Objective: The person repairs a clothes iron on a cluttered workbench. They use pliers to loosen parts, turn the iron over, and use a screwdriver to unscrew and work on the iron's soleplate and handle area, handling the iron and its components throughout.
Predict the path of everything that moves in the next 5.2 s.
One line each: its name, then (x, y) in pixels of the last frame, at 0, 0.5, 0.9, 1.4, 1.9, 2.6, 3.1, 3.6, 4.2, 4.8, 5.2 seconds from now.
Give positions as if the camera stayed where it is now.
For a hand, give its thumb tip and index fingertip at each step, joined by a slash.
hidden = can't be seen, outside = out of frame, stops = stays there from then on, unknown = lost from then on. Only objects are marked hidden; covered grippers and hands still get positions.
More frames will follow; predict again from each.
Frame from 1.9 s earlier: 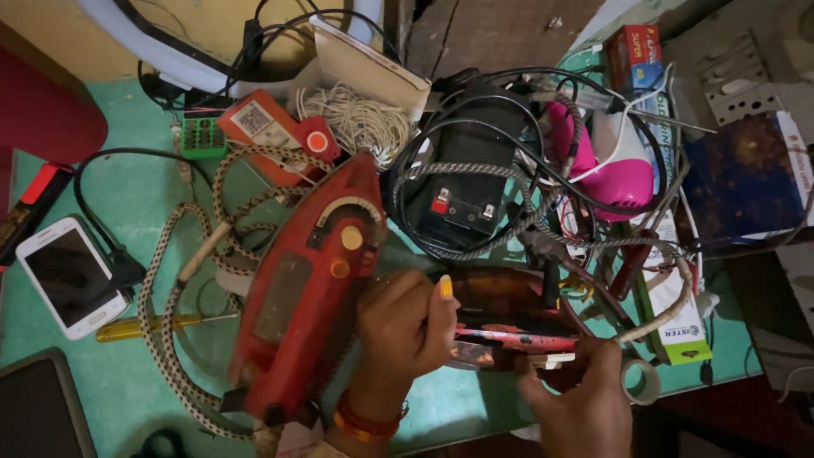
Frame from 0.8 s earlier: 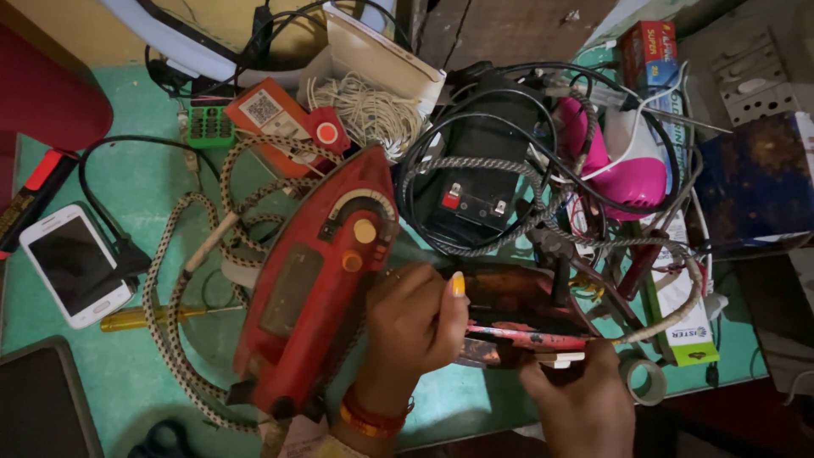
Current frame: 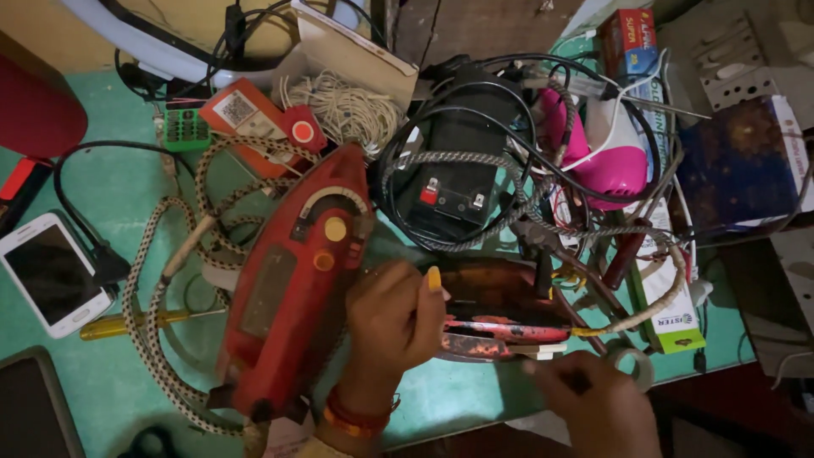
small rusty red iron with white switch: (491, 314) (487, 327) (487, 330) (506, 354) (496, 348) (478, 335) (475, 339) (474, 338) (474, 341) (481, 360) (483, 357)
left hand: (430, 278)/(434, 297) (476, 292)/(442, 282) (484, 353)/(512, 309) (482, 365)/(498, 324) (467, 326)/(464, 273) (470, 302)/(458, 256) (466, 309)/(459, 257) (467, 310)/(459, 258) (469, 311)/(462, 263) (472, 360)/(465, 315) (484, 385)/(476, 341)
right hand: (526, 374)/(548, 382) (565, 373)/(574, 358) (554, 365)/(567, 293) (567, 365)/(559, 307) (564, 328)/(551, 282) (556, 299)/(540, 271) (524, 358)/(574, 305) (522, 357)/(571, 306) (517, 358)/(566, 308) (509, 382)/(561, 342) (502, 392)/(554, 366)

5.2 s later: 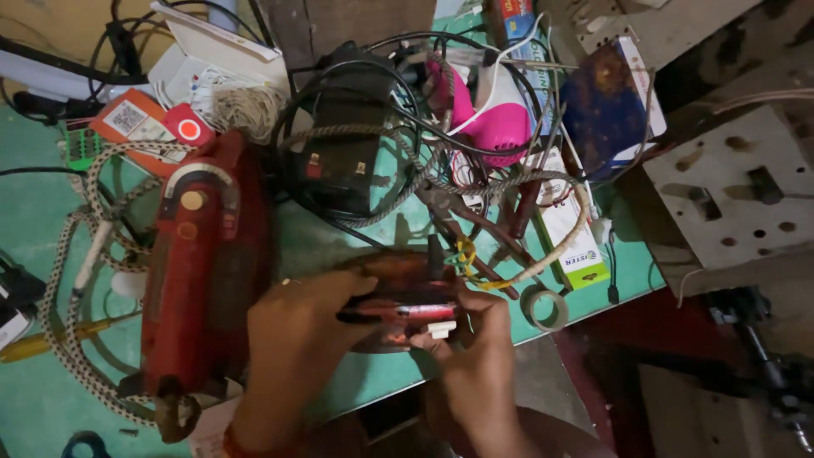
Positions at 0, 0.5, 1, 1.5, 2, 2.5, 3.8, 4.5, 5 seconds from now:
small rusty red iron with white switch: (388, 303) (382, 298) (384, 295) (398, 292) (393, 291) (378, 287) (364, 307) (390, 329) (388, 327)
left hand: (384, 324)/(368, 284) (377, 315)/(363, 274) (384, 317)/(366, 276) (385, 317)/(375, 275) (379, 316)/(366, 275) (369, 311)/(364, 253) (220, 318)/(158, 261) outside (30, 361)/(11, 329)
right hand: (419, 337)/(460, 303) (507, 302)/(499, 272) (689, 274)/(694, 264) (574, 274)/(611, 245) (626, 244)/(640, 237) (635, 272)/(653, 246) (355, 337)/(347, 295) (380, 364)/(379, 317) (380, 354)/(379, 318)

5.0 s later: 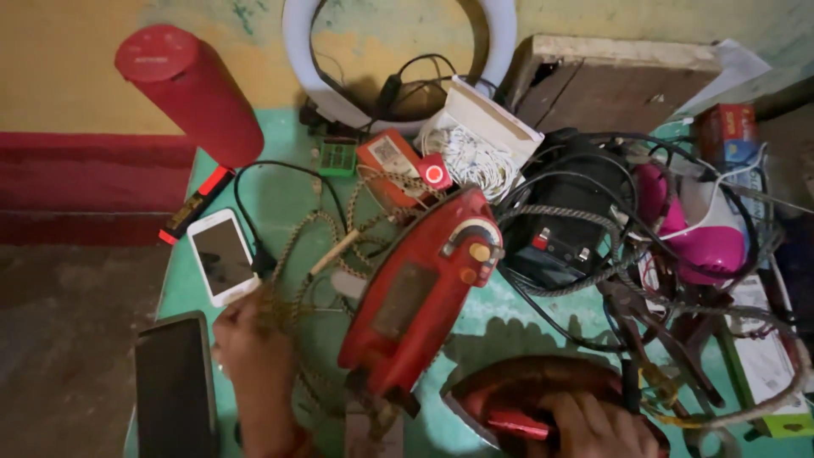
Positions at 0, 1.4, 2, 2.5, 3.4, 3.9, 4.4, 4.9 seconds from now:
small rusty red iron with white switch: (549, 410) (558, 372) (558, 372) (561, 373) (566, 373) stops
yellow-handled screwdriver: (290, 309) outside outside outside outside outside outside outside
right hand: (536, 434)/(545, 398) outside/(634, 448) outside outside outside outside outside outside

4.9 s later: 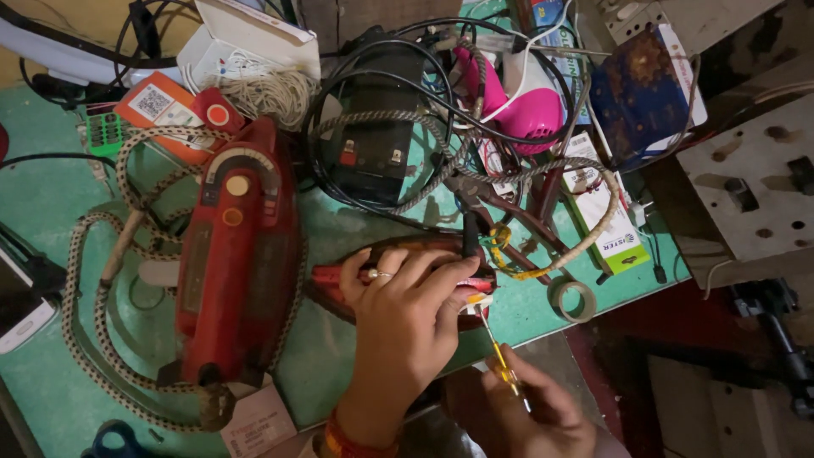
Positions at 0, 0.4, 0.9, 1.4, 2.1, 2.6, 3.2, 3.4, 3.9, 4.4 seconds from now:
yellow-handled screwdriver: (505, 366) (490, 380) (484, 386) (506, 374) (501, 373) (501, 374) (492, 373) (492, 371) (486, 366) (484, 362)
left hand: (462, 288)/(476, 264) (459, 289)/(474, 262) (477, 318)/(475, 262) (456, 313)/(478, 292) (458, 313)/(479, 290) (459, 315)/(479, 290) (458, 312)/(478, 292) (451, 315)/(480, 293) (483, 360)/(466, 351) (490, 351)/(479, 362)
right hand: (494, 385)/(502, 355) (507, 381)/(473, 374) (498, 398)/(473, 360) (529, 416)/(511, 374) (516, 403)/(489, 369) (519, 402)/(490, 367) (507, 405)/(494, 366) (490, 400)/(496, 364) (492, 396)/(480, 361) (492, 395)/(485, 372)

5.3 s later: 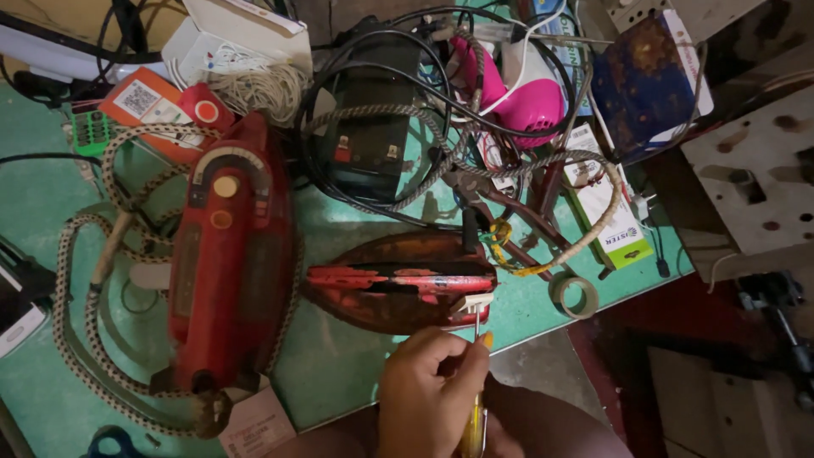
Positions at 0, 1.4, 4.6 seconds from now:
yellow-handled screwdriver: (477, 388) (467, 378) (473, 370)
right hand: (490, 437)/(470, 415) (484, 417)/(456, 392) unknown

